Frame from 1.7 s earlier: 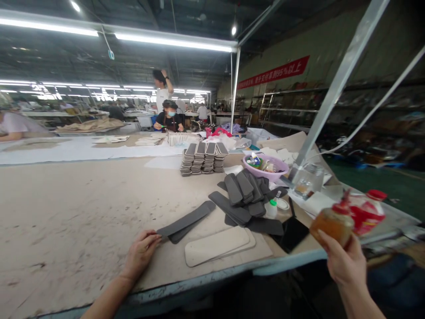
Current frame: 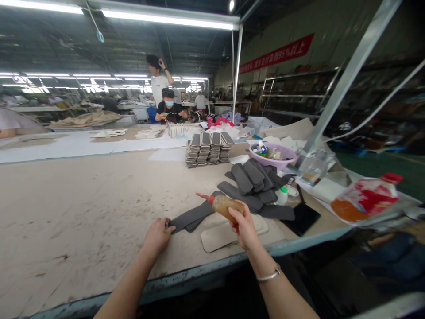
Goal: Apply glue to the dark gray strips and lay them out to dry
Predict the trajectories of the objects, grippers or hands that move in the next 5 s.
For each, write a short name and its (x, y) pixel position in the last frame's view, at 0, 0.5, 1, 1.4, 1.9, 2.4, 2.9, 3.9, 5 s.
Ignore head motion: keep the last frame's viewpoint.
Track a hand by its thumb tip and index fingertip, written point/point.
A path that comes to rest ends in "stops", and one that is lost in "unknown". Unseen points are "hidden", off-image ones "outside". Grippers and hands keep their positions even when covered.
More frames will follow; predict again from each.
glue bottle with red nozzle: (226, 206) (222, 209) (222, 209) (224, 208) (214, 217) (201, 225) (199, 225) (226, 206) (200, 226)
right hand: (232, 209)/(236, 203) (228, 212)/(232, 205) (228, 212)/(232, 204) (231, 211)/(234, 204) (218, 224)/(225, 209) (206, 233)/(209, 216) (203, 233)/(207, 217) (226, 211)/(233, 201) (203, 233)/(208, 217)

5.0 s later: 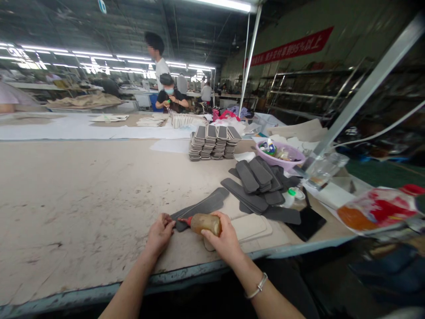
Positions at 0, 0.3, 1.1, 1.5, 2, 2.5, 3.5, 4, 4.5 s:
glue bottle with red nozzle: (204, 224) (207, 228) (239, 208) (214, 221) (237, 206) (240, 203) (239, 205) (250, 198) (242, 194)
dark gray strip: (198, 208) (199, 208) (197, 212) (198, 209) (197, 211) (198, 210) (201, 209) (163, 168) (151, 149)
left hand: (174, 222)/(171, 221) (174, 222)/(171, 221) (175, 222)/(171, 220) (175, 222)/(171, 221) (176, 222)/(171, 220) (175, 222)/(171, 220) (177, 222)/(171, 221) (142, 170)/(136, 167) (140, 158)/(133, 157)
right hand: (207, 231)/(213, 215) (210, 235)/(215, 219) (239, 213)/(247, 203) (218, 227)/(224, 212) (236, 210)/(244, 201) (240, 207)/(248, 199) (241, 207)/(248, 201) (256, 200)/(258, 198) (249, 195)/(250, 194)

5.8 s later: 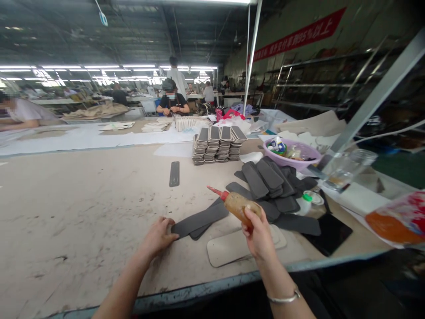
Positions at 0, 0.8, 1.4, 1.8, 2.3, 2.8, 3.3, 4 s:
glue bottle with red nozzle: (240, 207) (245, 212) (256, 210) (250, 209) (245, 213) (258, 208) (243, 212) (207, 237)
dark gray strip: (199, 220) (184, 211) (191, 209) (196, 208) (204, 221) (229, 211) (204, 224) (205, 225)
right hand: (248, 209)/(251, 204) (255, 216)/(255, 210) (267, 213)/(266, 208) (263, 213)/(262, 208) (252, 215)/(252, 210) (267, 210)/(264, 210) (251, 216)/(253, 209) (209, 245)/(215, 228)

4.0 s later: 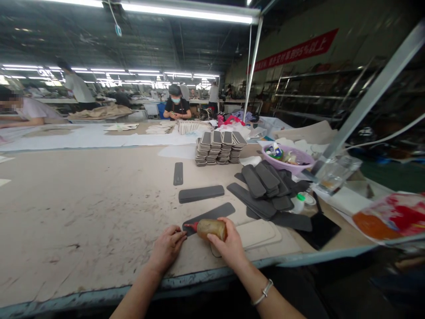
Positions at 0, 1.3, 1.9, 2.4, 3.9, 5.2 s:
glue bottle with red nozzle: (211, 229) (248, 214) (217, 226) (213, 234) (244, 217) (263, 214)
right hand: (213, 235)/(218, 220) (248, 216)/(257, 209) (220, 231)/(226, 218) (215, 237)/(220, 224) (244, 222)/(251, 212) (264, 216)/(271, 209)

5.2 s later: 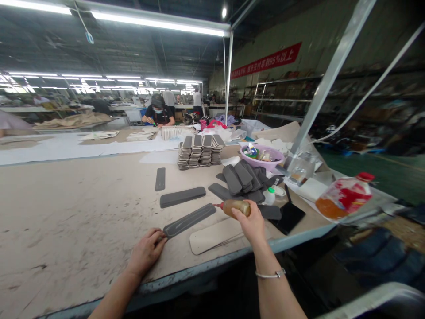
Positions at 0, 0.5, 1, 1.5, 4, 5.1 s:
glue bottle with red nozzle: (235, 208) (233, 208) (231, 210) (234, 203) (232, 197) (228, 200)
dark gray strip: (190, 220) (189, 220) (188, 220) (165, 202) hidden (146, 183)
left hand: (165, 239)/(165, 239) (165, 238)/(164, 233) (163, 237)/(163, 230) (147, 214)/(143, 209) unknown
right hand: (236, 210)/(243, 203) (233, 210)/(241, 203) (232, 210)/(239, 204) (236, 203)/(243, 198) (241, 198)/(237, 200) (237, 200)/(233, 203)

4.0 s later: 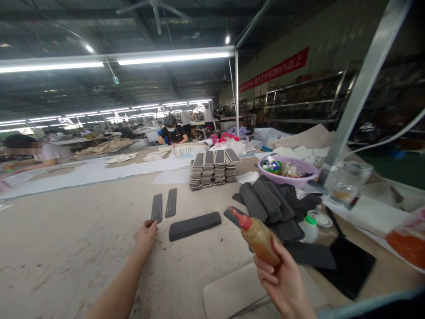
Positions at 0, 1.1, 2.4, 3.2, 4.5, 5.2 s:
glue bottle with red nozzle: (258, 237) (253, 244) (198, 281) (233, 252) (204, 285) (211, 275)
dark gray strip: (195, 223) (192, 227) (196, 262) stops
right hand: (272, 242)/(266, 242) (266, 247)/(261, 248) (202, 290)/(207, 266) (234, 258)/(242, 245) (207, 295)/(214, 270) (214, 283)/(221, 261)

